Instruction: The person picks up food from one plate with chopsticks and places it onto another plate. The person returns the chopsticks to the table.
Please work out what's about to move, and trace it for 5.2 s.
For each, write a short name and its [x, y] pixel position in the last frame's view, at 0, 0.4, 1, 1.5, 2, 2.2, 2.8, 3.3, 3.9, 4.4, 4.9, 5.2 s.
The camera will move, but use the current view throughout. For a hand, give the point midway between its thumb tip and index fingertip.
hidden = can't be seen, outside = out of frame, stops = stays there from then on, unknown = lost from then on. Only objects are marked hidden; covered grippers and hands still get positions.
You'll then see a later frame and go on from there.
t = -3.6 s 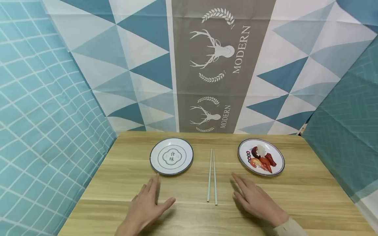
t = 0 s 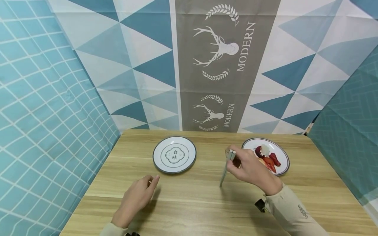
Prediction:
pair of pale green chopsticks: [226, 168] [226, 169] [224, 169] [225, 169] [226, 169] [226, 169] [226, 170] [226, 171] [227, 171] [227, 172] [229, 174] [232, 174]
left hand: [152, 180] [153, 176] [154, 169] [161, 172] [164, 173] stops
right hand: [227, 162] [224, 163] [219, 165] [218, 167] [222, 169] [221, 170] [222, 169] [223, 169] [221, 171] [223, 171] [225, 174] [228, 175]

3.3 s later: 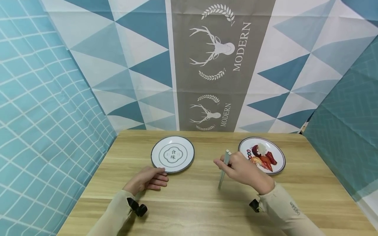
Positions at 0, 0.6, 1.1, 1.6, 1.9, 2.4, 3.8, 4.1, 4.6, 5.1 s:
pair of pale green chopsticks: [223, 170] [224, 171] [224, 171] [226, 174] [229, 174] [229, 173] [247, 168] [251, 166] [268, 163] [277, 164]
right hand: [220, 168] [218, 170] [220, 171] [222, 173] [225, 174] [220, 169] [239, 166] [246, 167] [261, 165] [274, 165]

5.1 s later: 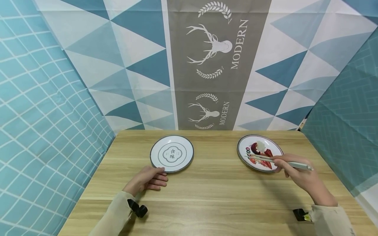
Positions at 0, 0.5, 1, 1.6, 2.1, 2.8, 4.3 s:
pair of pale green chopsticks: [276, 162] [284, 164] [290, 166] [287, 167] [283, 166] [280, 164] [283, 163]
orange shrimp: [255, 159] [255, 159] [255, 159] [255, 159] [253, 157] [250, 155] [250, 152]
right hand: [273, 163] [280, 165] [287, 167] [284, 168] [280, 168] [277, 165] [281, 162]

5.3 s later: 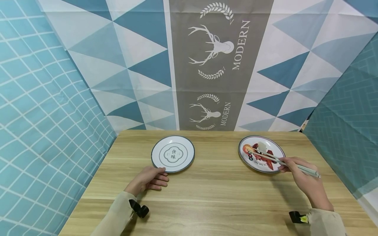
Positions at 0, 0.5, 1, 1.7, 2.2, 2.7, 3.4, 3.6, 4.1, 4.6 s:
pair of pale green chopsticks: [283, 163] [279, 161] [273, 160] [268, 158] [264, 158] [259, 158] [255, 157] [254, 158] [252, 157] [251, 156]
orange shrimp: [249, 150] [246, 149] [239, 148] [235, 148] [232, 148] [228, 148] [224, 149] [222, 149] stops
right hand: [280, 160] [277, 158] [271, 158] [266, 157] [261, 157] [256, 157] [253, 157] [252, 157] [250, 156] [248, 156]

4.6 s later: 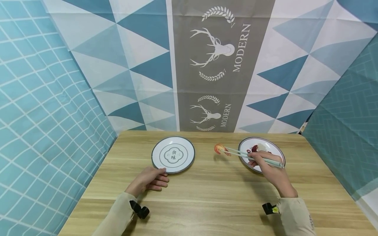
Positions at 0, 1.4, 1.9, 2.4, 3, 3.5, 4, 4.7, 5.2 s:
pair of pale green chopsticks: [251, 157] [243, 156] [238, 156] [234, 157] [230, 157] [225, 158] [220, 158] [214, 161] [210, 161]
orange shrimp: [220, 149] [213, 149] [209, 150] [205, 152] [201, 152] [197, 154] [193, 155] [188, 157] [185, 158]
right hand: [248, 157] [240, 156] [236, 156] [232, 157] [226, 157] [222, 158] [218, 159] [211, 161] [207, 162]

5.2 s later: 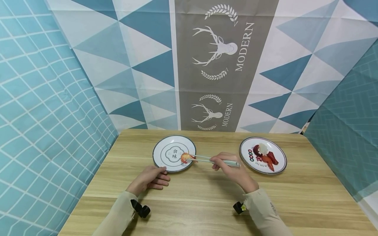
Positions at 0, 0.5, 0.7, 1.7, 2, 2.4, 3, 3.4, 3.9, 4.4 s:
pair of pale green chopsticks: [212, 161] [210, 161] [209, 161] [203, 164] [201, 163] [201, 163] [209, 163] [217, 164] [229, 164] [248, 159]
orange shrimp: [186, 157] [184, 158] [183, 159] [179, 161] stops
right hand: [209, 162] [206, 163] [205, 163] [198, 166] [196, 166] [195, 166] [205, 165] [215, 163] [228, 162] [246, 157]

